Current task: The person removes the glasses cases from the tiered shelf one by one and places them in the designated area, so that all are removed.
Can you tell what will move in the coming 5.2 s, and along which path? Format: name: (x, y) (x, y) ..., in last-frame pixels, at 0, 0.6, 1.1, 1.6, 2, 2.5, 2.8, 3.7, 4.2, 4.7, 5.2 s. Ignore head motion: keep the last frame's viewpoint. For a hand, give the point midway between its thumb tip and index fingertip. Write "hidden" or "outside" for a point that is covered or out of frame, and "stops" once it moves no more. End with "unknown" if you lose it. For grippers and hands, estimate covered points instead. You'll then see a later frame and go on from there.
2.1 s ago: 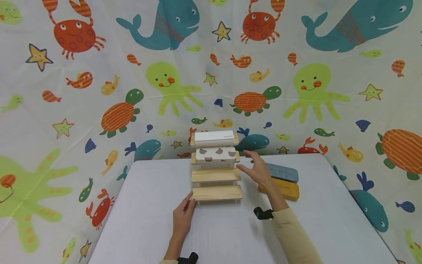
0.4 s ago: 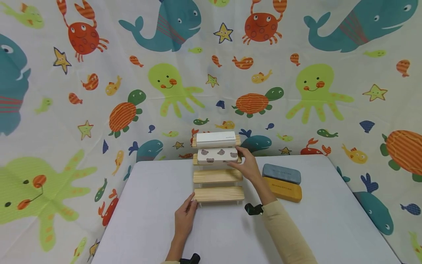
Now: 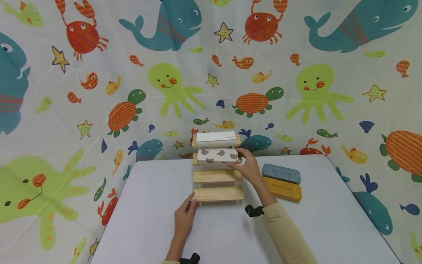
white glasses case with brown bear pattern: (218, 155) (222, 156) (222, 155) (223, 156) (223, 156) (223, 156) (223, 156) (224, 157) (226, 158) (230, 160) (234, 162)
right hand: (228, 157) (233, 158) (232, 157) (232, 158) (233, 158) (233, 158) (233, 158) (234, 159) (235, 160) (240, 162) (244, 163)

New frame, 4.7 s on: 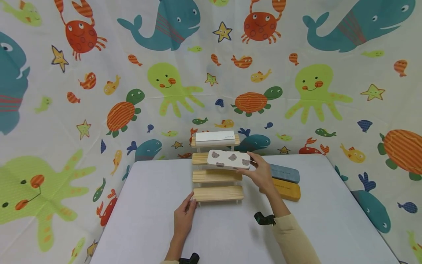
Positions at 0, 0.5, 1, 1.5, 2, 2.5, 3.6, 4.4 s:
white glasses case with brown bear pattern: (229, 160) (233, 161) (245, 164) (259, 170) (267, 182) (275, 194) (279, 205) (279, 205)
right hand: (239, 161) (243, 163) (256, 167) (271, 174) (279, 186) (287, 200) (291, 209) (290, 210)

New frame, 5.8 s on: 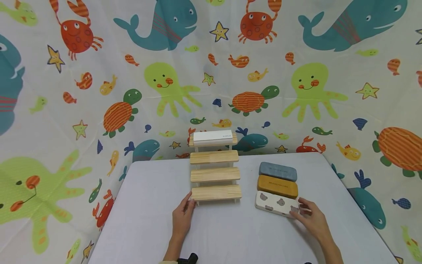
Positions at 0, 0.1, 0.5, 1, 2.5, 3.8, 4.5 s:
right hand: (292, 206) (292, 205) (292, 199) (291, 191) (262, 153) (238, 136) (227, 136)

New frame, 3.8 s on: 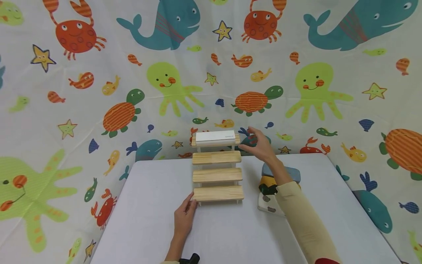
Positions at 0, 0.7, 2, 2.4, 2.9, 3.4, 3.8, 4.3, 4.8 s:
plain white rectangular glasses case: (216, 136) (216, 136) (215, 137) (216, 137) (216, 137) (218, 136) (221, 135) (224, 136) (228, 139)
right hand: (240, 136) (230, 136) (225, 137) (225, 137) (225, 137) (227, 137) (231, 136) (235, 137) (239, 140)

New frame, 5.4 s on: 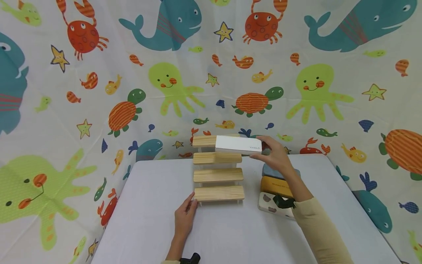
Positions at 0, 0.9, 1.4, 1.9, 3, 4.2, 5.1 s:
plain white rectangular glasses case: (239, 144) (259, 158) (267, 169) (270, 183) (279, 218) (281, 226) (279, 226)
right hand: (250, 148) (271, 162) (279, 174) (283, 189) (289, 221) (291, 232) (290, 231)

